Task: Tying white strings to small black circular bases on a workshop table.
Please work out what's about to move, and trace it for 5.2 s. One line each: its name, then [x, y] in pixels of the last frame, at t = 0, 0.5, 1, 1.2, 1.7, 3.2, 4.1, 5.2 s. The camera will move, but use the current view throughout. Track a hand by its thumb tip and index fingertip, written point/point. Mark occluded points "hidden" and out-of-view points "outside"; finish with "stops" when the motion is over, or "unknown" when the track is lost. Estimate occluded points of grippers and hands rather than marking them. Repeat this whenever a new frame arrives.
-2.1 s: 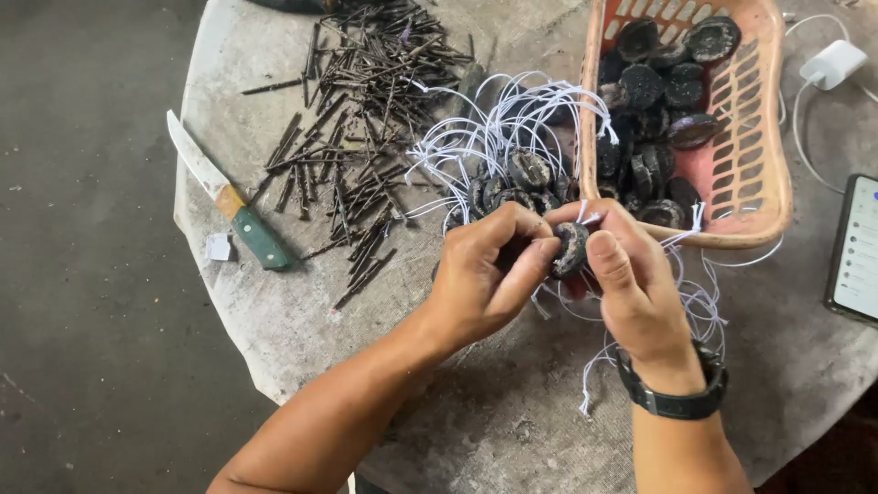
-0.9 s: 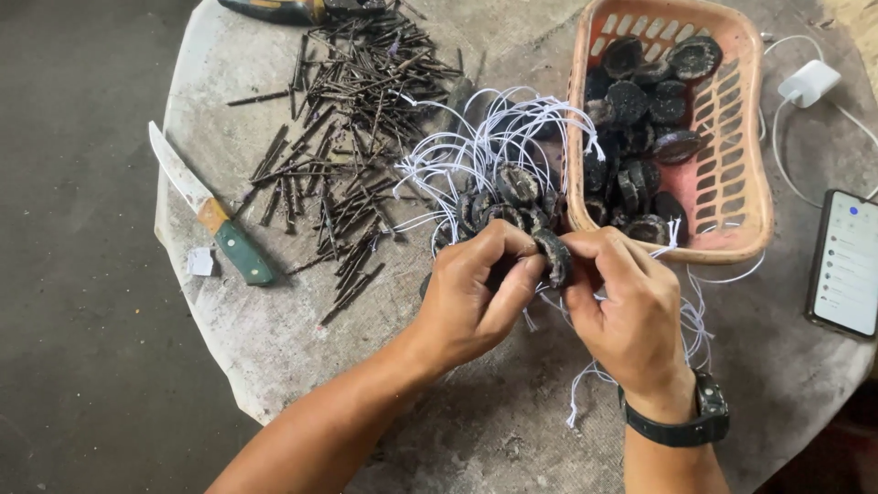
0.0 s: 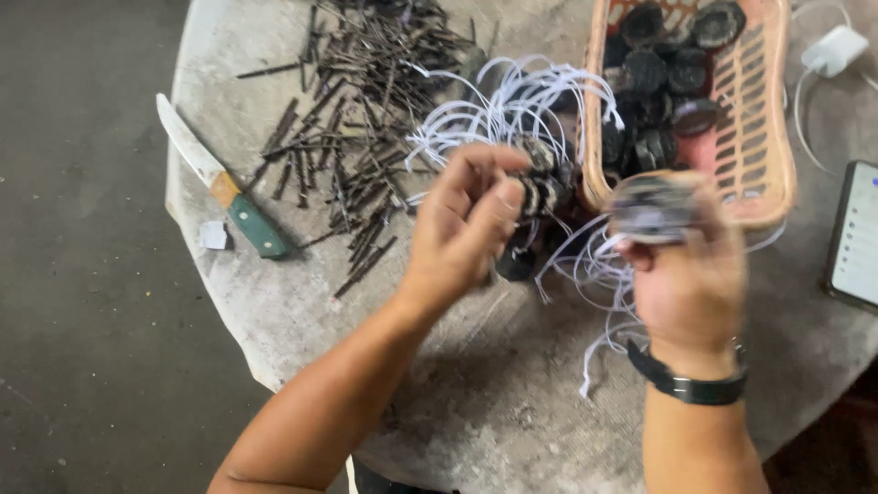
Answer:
black circular base: [653, 211] [604, 236] [671, 217] [677, 222] [637, 232] [607, 240] [602, 238] [593, 242]
knotted white string: [617, 244] [620, 259] [623, 274] [628, 281] [600, 288] [589, 293] [596, 281] [598, 257]
dark-handled hook tool: hidden [538, 209] hidden hidden hidden hidden [534, 224] [543, 241]
left hand: [512, 186]/[522, 165] [546, 217]/[550, 201] [432, 174]/[436, 141] [321, 141]/[339, 140] [344, 216]/[339, 207] [405, 131]/[401, 130] [554, 239]/[560, 227] [558, 248]/[573, 221]
right hand: [680, 208]/[662, 188] [618, 236]/[605, 229] [660, 240]/[664, 221] [664, 252]/[666, 227] [645, 273]/[628, 230] [620, 267]/[600, 221] [620, 258]/[617, 207] [612, 266]/[611, 205]

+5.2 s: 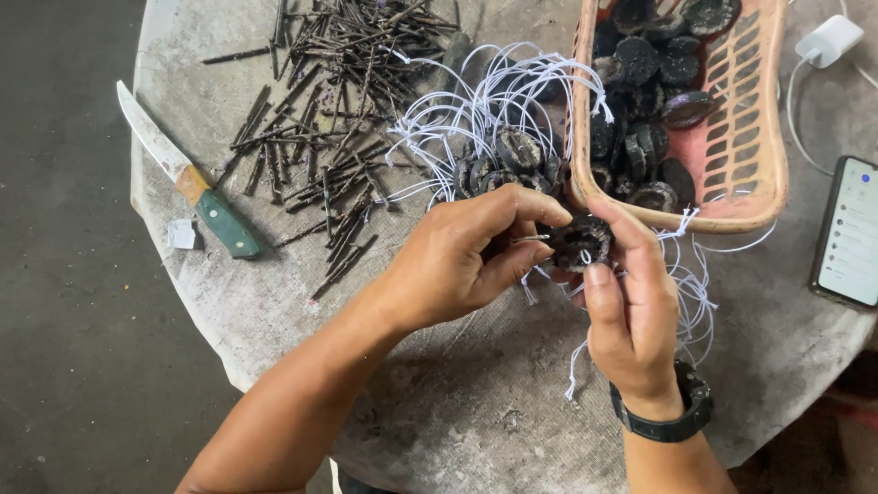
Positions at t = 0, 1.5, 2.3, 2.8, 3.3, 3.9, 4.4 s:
black circular base: [580, 242] [592, 245] [542, 235] [427, 160] [405, 159] [118, 20] [543, 164]
knotted white string: [586, 257] [590, 263] [532, 249] [522, 212] [510, 210] [185, 16] hidden
dark-handled hook tool: [528, 240] [548, 254] [497, 270] [455, 283] [455, 285] [251, 169] hidden
left hand: [544, 248]/[559, 220] [562, 262]/[548, 258] [513, 235]/[510, 250] [410, 167]/[440, 184] [391, 169]/[407, 184] [122, 60]/[165, 101] [557, 175]/[536, 133]
right hand: [600, 266]/[599, 202] [608, 261]/[605, 221] [550, 294]/[553, 261] [588, 259]/[584, 247] [581, 259]/[575, 249] [557, 299]/[562, 251] [581, 297]/[570, 289]

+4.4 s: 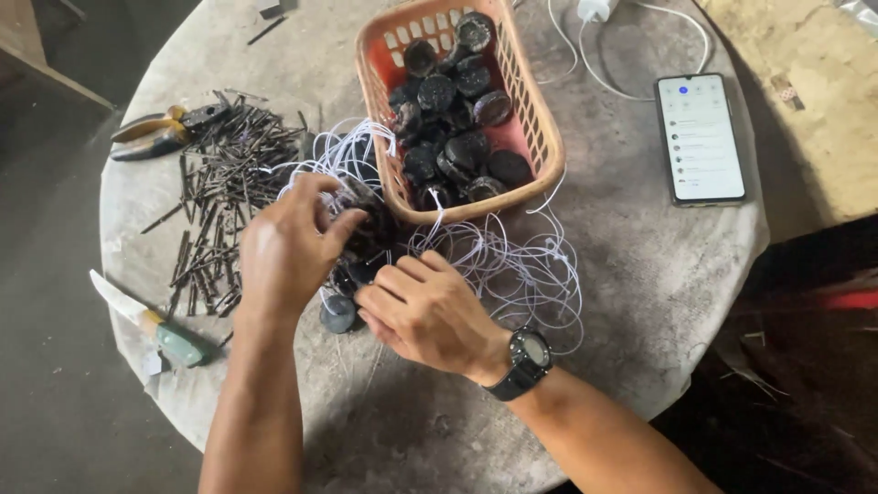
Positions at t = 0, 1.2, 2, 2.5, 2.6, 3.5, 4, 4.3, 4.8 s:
left hand: [362, 217]/[335, 193] [233, 211]/[249, 201] [237, 212]/[241, 197] [287, 216]/[294, 205] [287, 218]/[293, 208] [282, 214]/[294, 211] [272, 212]/[280, 212] stops
right hand: [362, 307]/[373, 302] [354, 293]/[345, 282] [489, 142]/[484, 109] [484, 142]/[476, 132] [488, 152]/[474, 133] [442, 101]/[430, 94] [460, 71]/[454, 37] [467, 72]/[465, 41] [460, 92]/[468, 61]

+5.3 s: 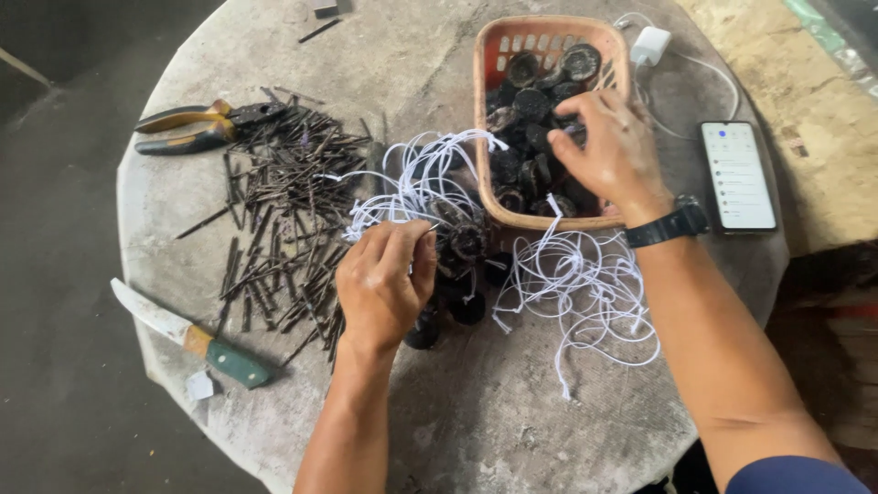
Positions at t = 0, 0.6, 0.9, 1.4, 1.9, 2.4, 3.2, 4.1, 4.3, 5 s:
black circular base: [580, 63] [580, 63] [580, 63] [580, 63] [580, 63] [573, 62] [559, 67] [564, 204] [526, 251] [537, 262]
dark-handled hook tool: [431, 231] hidden hidden hidden hidden hidden [447, 238] hidden hidden hidden
left hand: [425, 231]/[427, 233] [431, 237]/[432, 233] [432, 236]/[433, 231] [436, 239]/[435, 236] [440, 242]/[438, 240] [442, 239]/[439, 243] [443, 237]/[440, 242] [388, 230]/[394, 204] [427, 250]/[424, 242] [503, 284]/[503, 276]
right hand: [551, 135]/[559, 114] [549, 152]/[553, 124] [596, 142]/[610, 115] [609, 175]/[613, 146] [613, 114]/[620, 76] [566, 92]/[586, 65] [555, 75]/[568, 88] [604, 203]/[595, 203] [549, 255]/[537, 252] [569, 271]/[528, 227]

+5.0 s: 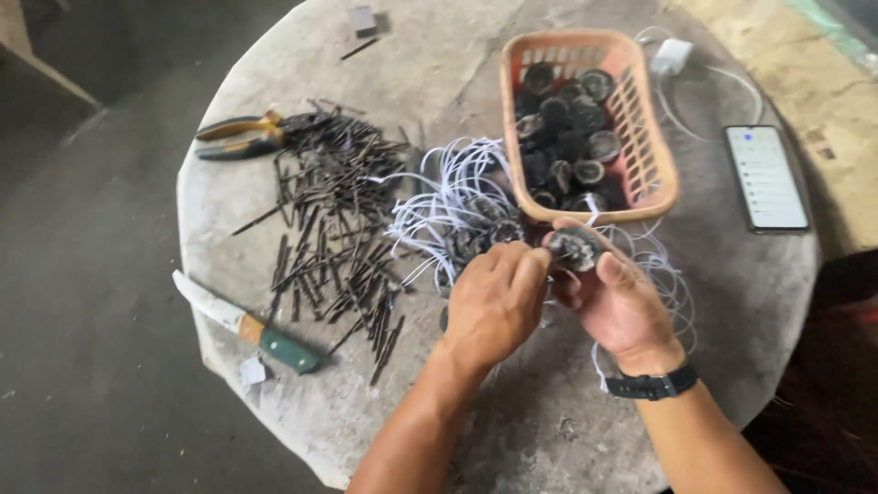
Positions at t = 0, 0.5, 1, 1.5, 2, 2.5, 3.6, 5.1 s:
black circular base: [573, 250] [551, 272] [541, 272] [387, 208] [465, 238] [507, 245] [601, 311] [561, 270]
knotted white string: hidden hidden hidden hidden hidden [644, 312] [720, 261] [636, 275]
left hand: [544, 268]/[543, 262] [534, 281]/[538, 281] [544, 285]/[540, 276] [399, 224]/[389, 210] [471, 244]/[469, 253] [498, 252]/[495, 258] [581, 321]/[586, 322] [562, 284]/[569, 285]
right hand: [605, 257]/[563, 220] [546, 303]/[552, 244] [559, 300]/[561, 241] [559, 296]/[555, 255] [622, 246]/[619, 222] [634, 303]/[629, 300] [770, 241]/[741, 235] [785, 237]/[767, 239]

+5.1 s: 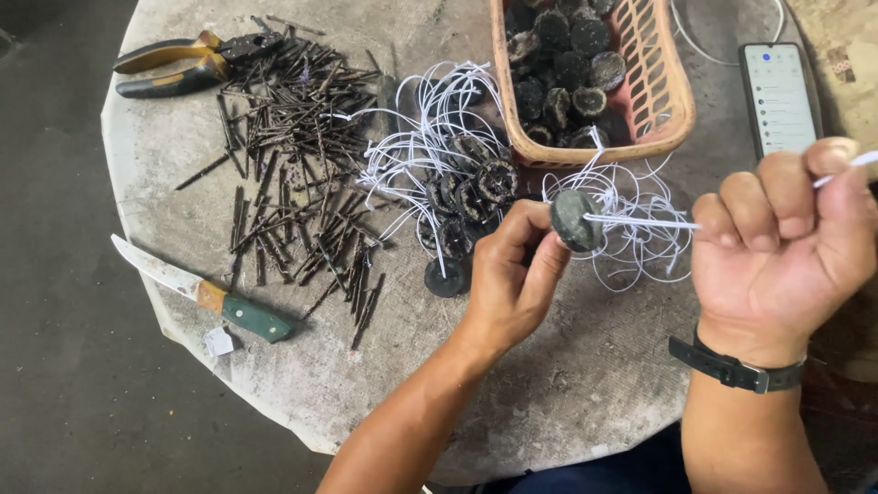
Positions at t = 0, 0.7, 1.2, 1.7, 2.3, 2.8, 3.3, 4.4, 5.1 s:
black circular base: [575, 221] [630, 212] [754, 206] [729, 215] [598, 214] [587, 231] [590, 231] [533, 245] [521, 231]
knotted white string: [658, 224] [654, 247] [781, 250] [760, 239] [652, 222] [639, 254] hidden [552, 292] [493, 257]
dark-handled hook tool: hidden [596, 245] [622, 286] [580, 246] [580, 244] [580, 243] [578, 250] hidden hidden
left hand: [569, 235]/[577, 237] [594, 254]/[616, 235] [612, 287]/[615, 299] [584, 255]/[584, 257] [585, 253]/[580, 238] [568, 239]/[566, 243] [576, 248]/[583, 249] [352, 332]/[339, 330] [284, 173]/[285, 182]
right hand: [852, 172]/[826, 175] [647, 218]/[636, 189] [727, 218]/[699, 187] [787, 219]/[801, 154] [613, 214]/[608, 186] [606, 250]/[599, 200] [621, 238]/[598, 193] [572, 231]/[525, 214] [557, 217]/[514, 212]

